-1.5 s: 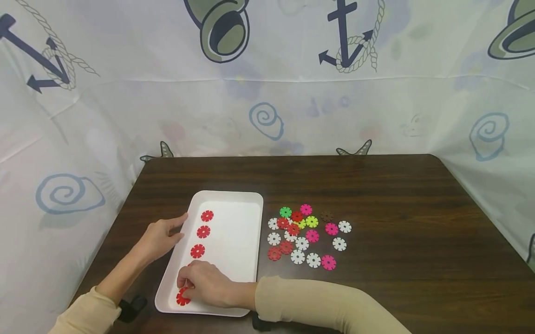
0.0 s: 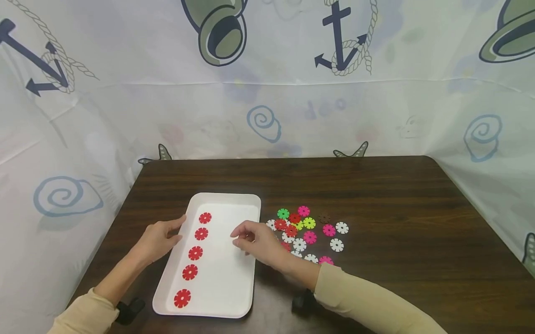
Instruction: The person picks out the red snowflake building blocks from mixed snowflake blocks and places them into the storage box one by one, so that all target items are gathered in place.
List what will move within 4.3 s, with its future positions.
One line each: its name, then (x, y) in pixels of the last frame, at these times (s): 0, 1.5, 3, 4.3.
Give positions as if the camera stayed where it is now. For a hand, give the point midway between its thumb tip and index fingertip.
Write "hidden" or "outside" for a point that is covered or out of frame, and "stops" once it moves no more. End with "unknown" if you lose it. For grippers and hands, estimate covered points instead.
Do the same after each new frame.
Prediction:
red snowflake block: (295, 218) (294, 217) (294, 218) (248, 213)
right hand: (225, 240) (286, 216) (288, 219) (242, 210)

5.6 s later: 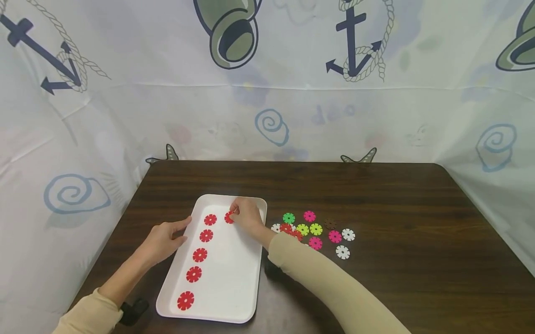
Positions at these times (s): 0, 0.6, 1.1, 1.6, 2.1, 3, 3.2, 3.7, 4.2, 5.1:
right hand: (224, 213) (225, 214) (226, 211) (229, 205) (245, 204) (279, 209) (281, 211) (278, 221) (277, 227) (275, 230)

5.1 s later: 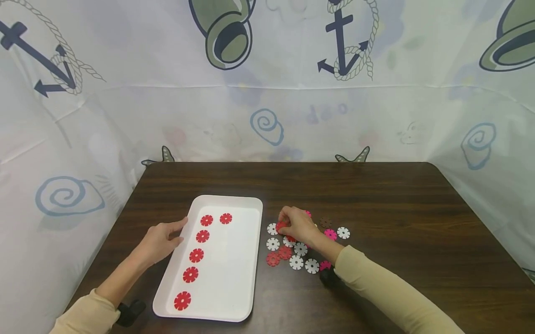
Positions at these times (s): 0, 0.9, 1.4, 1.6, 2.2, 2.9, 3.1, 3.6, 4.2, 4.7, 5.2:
red snowflake block: (282, 227) (276, 220) (249, 224) (236, 224) (222, 231) stops
right hand: (272, 227) (269, 220) (242, 222) (228, 222) (214, 229) (213, 229) (213, 229) (214, 229) (215, 223) (227, 219) (255, 215)

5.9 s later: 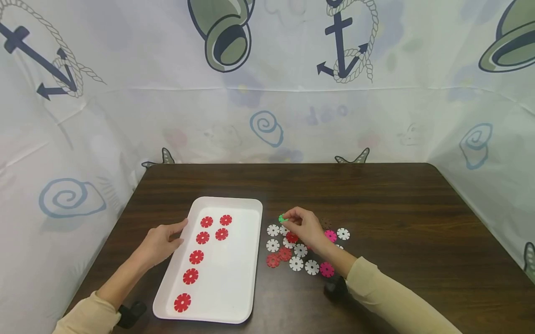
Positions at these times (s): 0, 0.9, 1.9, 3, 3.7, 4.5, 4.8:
red snowflake block: (292, 237) (292, 237) (292, 236) (288, 236) (239, 237) (219, 244) (217, 247)
right hand: (277, 222) (282, 230) (283, 235) (278, 233) (230, 235) (208, 246) (206, 247)

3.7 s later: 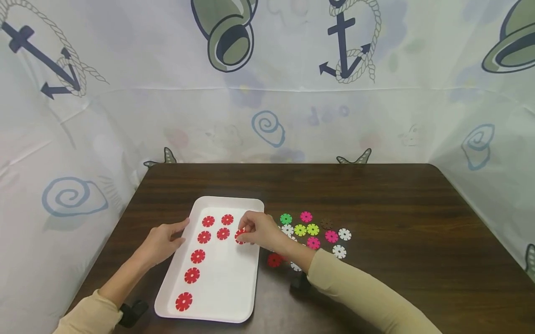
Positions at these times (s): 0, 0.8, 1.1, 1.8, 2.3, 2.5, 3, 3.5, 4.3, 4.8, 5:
red snowflake block: (241, 237) (221, 244) (219, 247) stops
right hand: (232, 234) (210, 246) (208, 246) (208, 246) (207, 246) (207, 246) (213, 241) (241, 230) (272, 238) (275, 252) (275, 253)

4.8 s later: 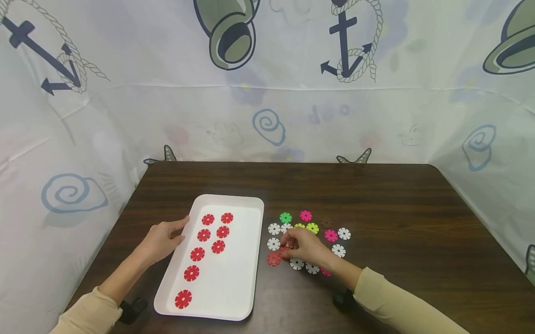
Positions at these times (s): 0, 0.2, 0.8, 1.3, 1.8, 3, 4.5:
red snowflake block: (285, 252) (285, 252) (285, 253) (285, 253) (286, 253) (229, 243) (213, 265)
right hand: (275, 251) (275, 252) (276, 253) (276, 253) (277, 251) (220, 241) (203, 262)

